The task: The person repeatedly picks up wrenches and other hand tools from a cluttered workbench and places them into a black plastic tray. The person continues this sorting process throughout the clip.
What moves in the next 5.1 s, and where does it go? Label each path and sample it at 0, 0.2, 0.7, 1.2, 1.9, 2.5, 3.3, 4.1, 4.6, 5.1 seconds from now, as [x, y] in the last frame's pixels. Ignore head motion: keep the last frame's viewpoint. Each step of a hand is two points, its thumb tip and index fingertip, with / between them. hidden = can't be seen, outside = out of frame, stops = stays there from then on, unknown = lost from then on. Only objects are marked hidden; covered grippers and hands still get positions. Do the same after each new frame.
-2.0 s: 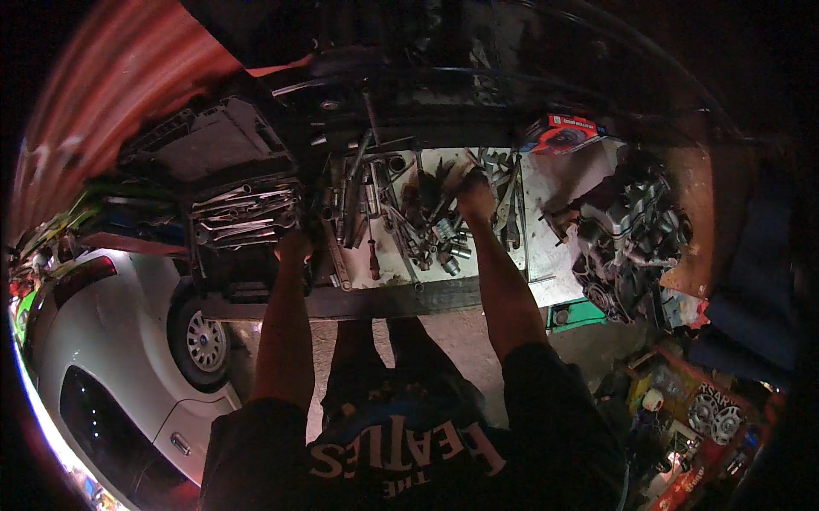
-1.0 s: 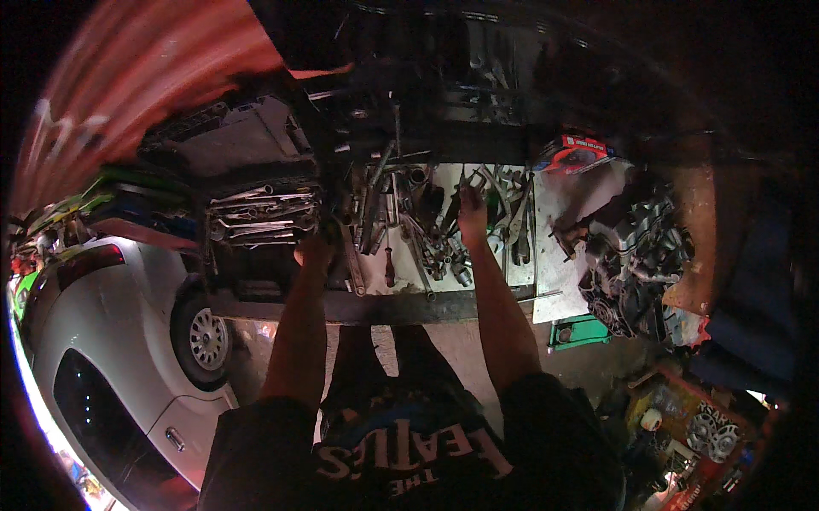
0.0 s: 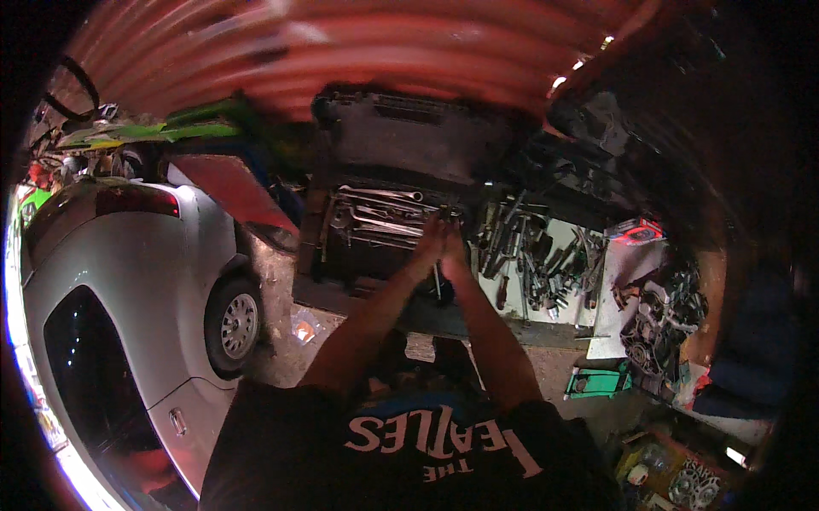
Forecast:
small steel wrench: [447, 216] [437, 215] [423, 209] [417, 222] [415, 215] hidden hidden hidden hidden hidden
left hand: [439, 222]/[439, 215] [434, 218]/[434, 211] [412, 211]/[411, 204] [412, 221]/[413, 211] [418, 218]/[420, 213] [391, 236]/[383, 235] [332, 260]/[327, 255] [334, 253]/[324, 249] [332, 257]/[318, 240] [331, 257]/[327, 254]
right hand: [440, 229]/[441, 219] [428, 233]/[427, 220] [436, 216]/[440, 212] [427, 232]/[422, 222] [415, 225]/[422, 220] [392, 257]/[389, 248] [380, 264]/[378, 254] [387, 274]/[387, 267] [391, 279]/[390, 269] [394, 291]/[390, 283]

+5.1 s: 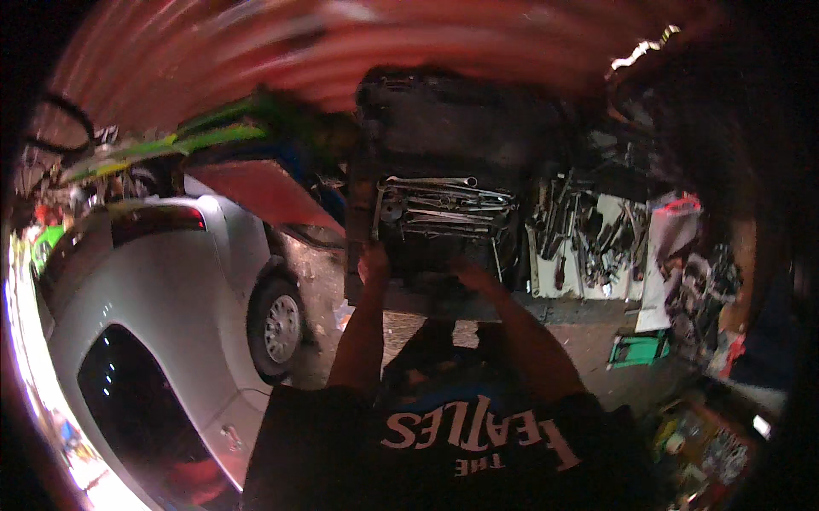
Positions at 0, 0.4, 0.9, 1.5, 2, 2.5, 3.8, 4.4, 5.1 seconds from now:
small metal socket tool: hidden hidden hidden hidden hidden hidden hidden [562, 241] [577, 264]
left hand: [381, 250]/[376, 247] [387, 249]/[381, 249] [379, 249]/[376, 250] [389, 254]/[386, 255] [424, 269]/[422, 262] [431, 273]/[425, 267] [488, 276]/[483, 277] [498, 274]/[486, 265] [514, 277]/[506, 277]
right hand: [452, 279]/[446, 270] [451, 269]/[451, 262] [458, 276]/[459, 268] [471, 273]/[468, 269] [459, 276]/[455, 267] [472, 277]/[472, 273] [557, 244]/[556, 237] [562, 238]/[565, 233] [570, 266]/[567, 261]

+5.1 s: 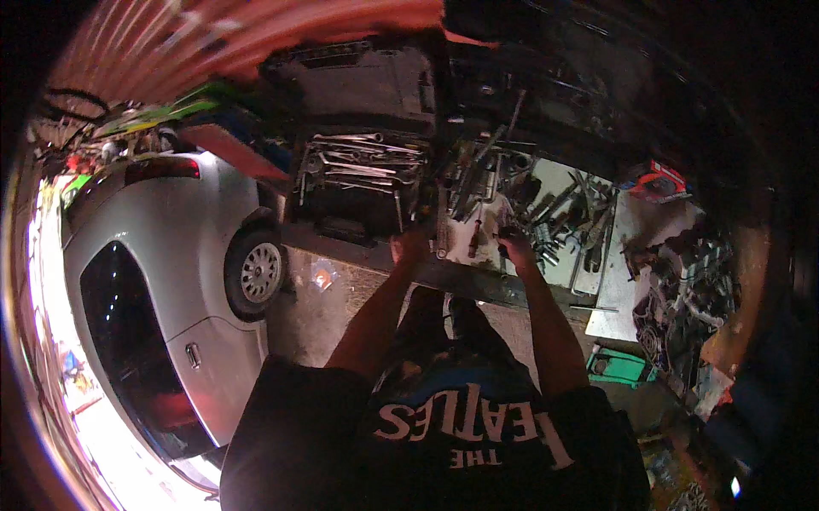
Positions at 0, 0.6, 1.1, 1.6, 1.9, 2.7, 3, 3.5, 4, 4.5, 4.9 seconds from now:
small metal socket tool: [504, 238] [485, 229] [421, 215] [308, 203] [316, 197] [315, 199] [312, 195] hidden hidden hidden hidden
left hand: [425, 241]/[420, 240] [478, 234]/[477, 222] [409, 222]/[416, 204] [320, 202]/[321, 203] [329, 190]/[326, 193] [323, 189]/[319, 184] [326, 190]/[325, 188] [347, 221]/[349, 220] [353, 217]/[353, 212] [402, 217]/[401, 209] [404, 222]/[404, 218]
right hand: [493, 238]/[494, 233] [488, 225]/[486, 225] [423, 215]/[424, 214] [407, 205]/[406, 197] [435, 232]/[434, 232] [415, 249]/[423, 239] [421, 249]/[426, 247] [424, 250]/[428, 238] [412, 243]/[418, 230] [439, 241]/[444, 237] [497, 259]/[499, 252]

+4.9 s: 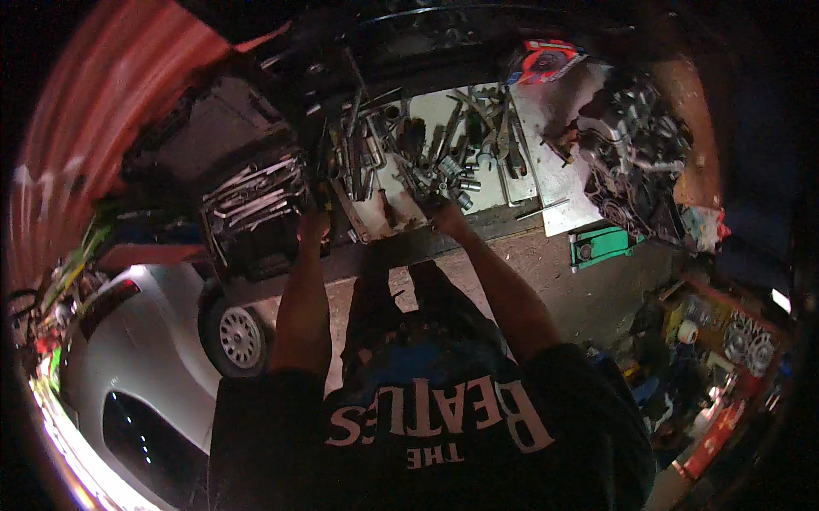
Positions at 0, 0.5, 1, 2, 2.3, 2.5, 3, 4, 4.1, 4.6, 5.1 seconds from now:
long steel extension bar: hidden [405, 167] [405, 167] [400, 165] [392, 156] [402, 160] [404, 167] stops
left hand: [323, 223]/[322, 220] [331, 232]/[327, 227] [333, 227]/[325, 222] [333, 229]/[327, 226] [331, 234]/[327, 231] [334, 231]/[331, 228] [357, 227]/[346, 216] [386, 218]/[375, 208] [400, 211]/[391, 202] [397, 200]/[394, 200] [404, 203]/[400, 197]
right hand: [426, 211]/[425, 204] [439, 186]/[439, 175] [396, 211]/[401, 203] [407, 189]/[410, 178] [387, 181]/[394, 180] [404, 187]/[404, 185] [413, 203]/[409, 199] [439, 191]/[438, 187] [450, 188]/[449, 184] [468, 198]/[472, 185] [460, 201]/[469, 190]

